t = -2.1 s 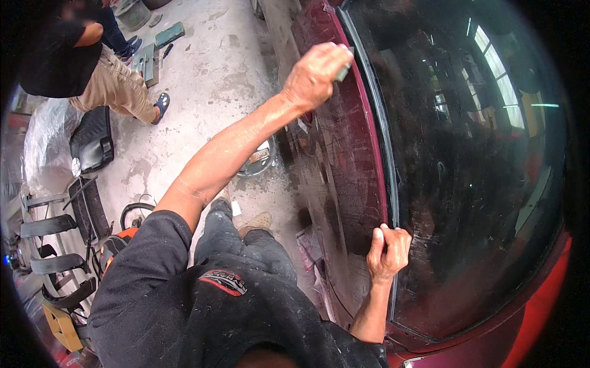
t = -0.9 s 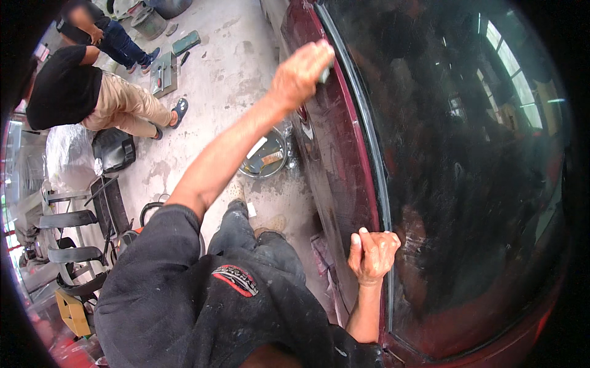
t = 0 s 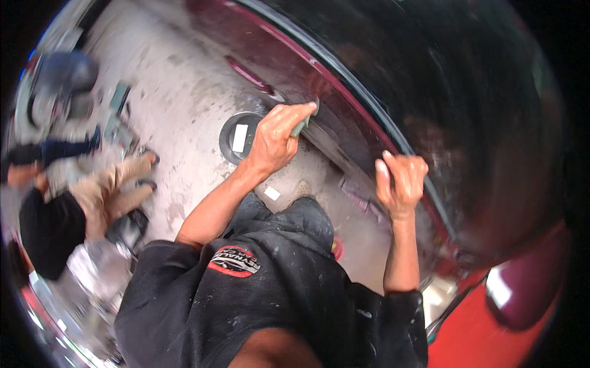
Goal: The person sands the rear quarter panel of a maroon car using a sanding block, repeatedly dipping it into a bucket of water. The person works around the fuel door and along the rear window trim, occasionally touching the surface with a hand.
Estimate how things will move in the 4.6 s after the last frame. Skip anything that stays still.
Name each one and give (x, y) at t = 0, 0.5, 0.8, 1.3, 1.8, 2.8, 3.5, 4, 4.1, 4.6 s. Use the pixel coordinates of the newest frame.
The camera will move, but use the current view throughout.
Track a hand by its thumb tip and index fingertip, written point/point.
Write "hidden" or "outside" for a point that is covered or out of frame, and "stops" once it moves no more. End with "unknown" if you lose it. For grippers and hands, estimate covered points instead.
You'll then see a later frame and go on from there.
folded grey-green sandpaper: (301, 124) (293, 177) (308, 196) (410, 193) (407, 179) (430, 217) (448, 247) (450, 248) (448, 248) (446, 245)
left hand: (289, 127)/(311, 107) (280, 168)/(288, 148) (295, 203)/(304, 192) (376, 183)/(398, 172) (278, 70)/(295, 51) (329, 116)/(360, 117) (400, 191)/(419, 199) stops
right hand: (376, 166)/(382, 157) (298, 187)/(303, 180) (308, 201)/(323, 192) (410, 194)/(417, 188) (407, 184)/(414, 173) (429, 217)/(436, 214) (448, 244)/(450, 244) stops

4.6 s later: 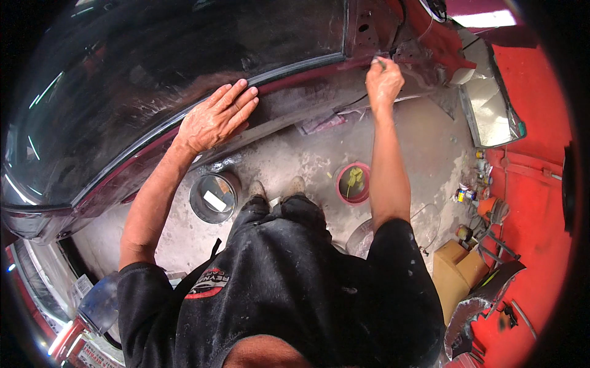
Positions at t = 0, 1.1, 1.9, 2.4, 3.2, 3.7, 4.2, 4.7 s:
folded grey-green sandpaper: (381, 63) (345, 72) (391, 63) (355, 67) (388, 63) (382, 63) (340, 71) (337, 73)
right hand: (380, 62)/(381, 58) (346, 74)/(345, 66) (384, 62)/(385, 58) (355, 68)/(356, 62) (382, 63)/(382, 58) (376, 62)/(378, 59) (348, 71)/(348, 65) (290, 91)/(291, 88)

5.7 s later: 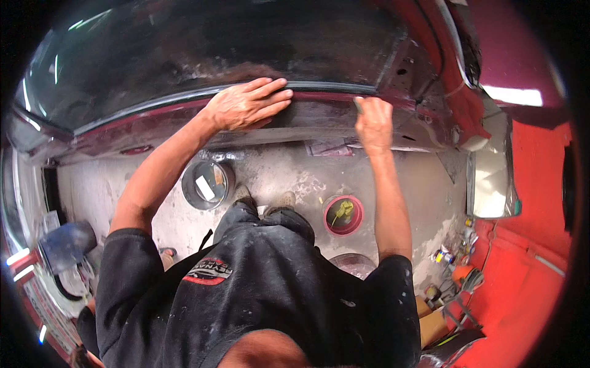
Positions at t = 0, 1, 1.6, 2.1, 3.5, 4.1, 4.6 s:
folded grey-green sandpaper: (358, 105) hidden hidden (153, 113) hidden (340, 100) hidden
left hand: (267, 118)/(287, 100) (157, 209)/(147, 197) (173, 235)/(168, 229) (184, 242)/(180, 238) (114, 133)/(105, 122) (157, 132)/(148, 109) (167, 136)/(159, 108)
right hand: (353, 108)/(351, 98) (154, 113)/(152, 110) (92, 133)/(94, 130) (154, 111)/(148, 109) (162, 114)/(155, 111) (349, 103)/(346, 93) (390, 108)/(393, 100)

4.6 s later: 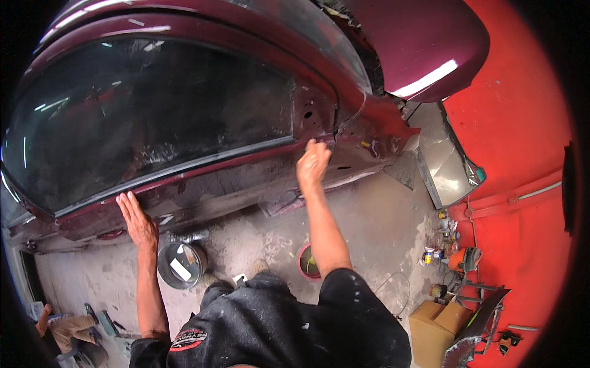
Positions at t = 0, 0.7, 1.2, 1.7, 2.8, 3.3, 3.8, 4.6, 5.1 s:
folded grey-green sandpaper: hidden hidden hidden (312, 185) hidden hidden hidden hidden (194, 184)
left hand: (140, 216)/(130, 191) (139, 215)/(129, 190) (139, 216)/(129, 191) (199, 195)/(193, 171) (147, 310)/(137, 302) (155, 324)/(148, 319) (145, 320)/(139, 315) (85, 260)/(78, 251) (85, 224)/(77, 213)
right hand: (312, 149)/(313, 142) (320, 149)/(328, 139) (316, 152)/(323, 141) (317, 181)/(315, 171) (131, 192)/(124, 191) (91, 206)/(87, 204) (81, 208)/(79, 208) (80, 213)/(80, 212) (195, 186)/(190, 179)

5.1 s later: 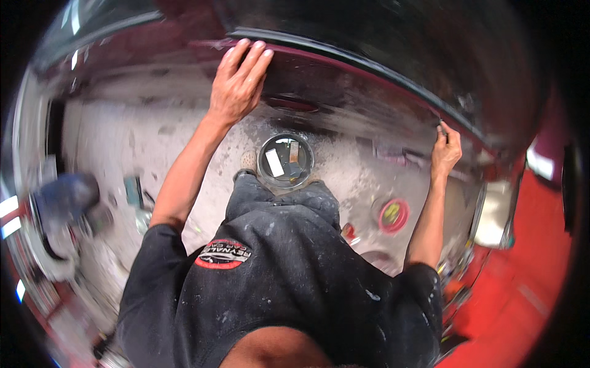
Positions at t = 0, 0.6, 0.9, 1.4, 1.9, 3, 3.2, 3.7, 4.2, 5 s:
folded grey-green sandpaper: (441, 130) (326, 169) (306, 151) (280, 125) (287, 109) (294, 113) (313, 116) (298, 114) (308, 115) (307, 114)
left hand: (261, 74)/(271, 53) (307, 89)/(332, 78) (276, 119)/(294, 107) (244, 123)/(255, 113) (243, 54)/(254, 44) stops
right hand: (439, 130)/(440, 123) (330, 158)/(336, 154) (309, 145)/(314, 139) (290, 122)/(291, 123) (296, 106)/(297, 112) (306, 109)/(307, 114) (323, 113)/(323, 116) (318, 114)/(316, 116) (313, 112)/(311, 114) (310, 110)/(310, 115)

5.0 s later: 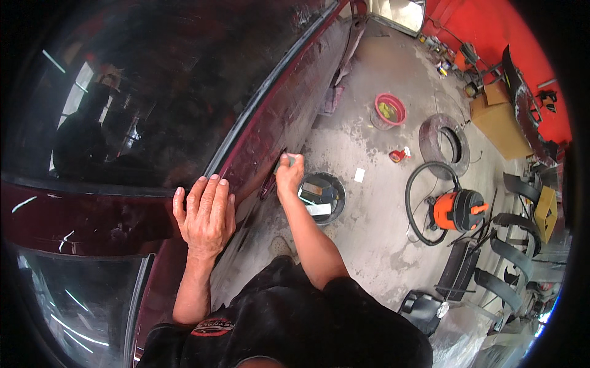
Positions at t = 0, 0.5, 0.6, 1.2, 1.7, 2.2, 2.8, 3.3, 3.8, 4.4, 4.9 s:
folded grey-green sandpaper: (285, 163) (297, 153) (293, 165) (289, 161) hidden hidden (286, 162) (272, 200) (267, 201) (287, 167) (284, 175)
right hand: (282, 159)/(286, 160) (291, 148)/(294, 150) (294, 155)/(296, 157) (286, 162)/(288, 158) (287, 164)/(284, 155) (277, 183)/(278, 173) (286, 161)/(287, 154) (271, 189)/(273, 187) (267, 191)/(268, 192) (277, 168)/(278, 169) (277, 172)/(278, 173)

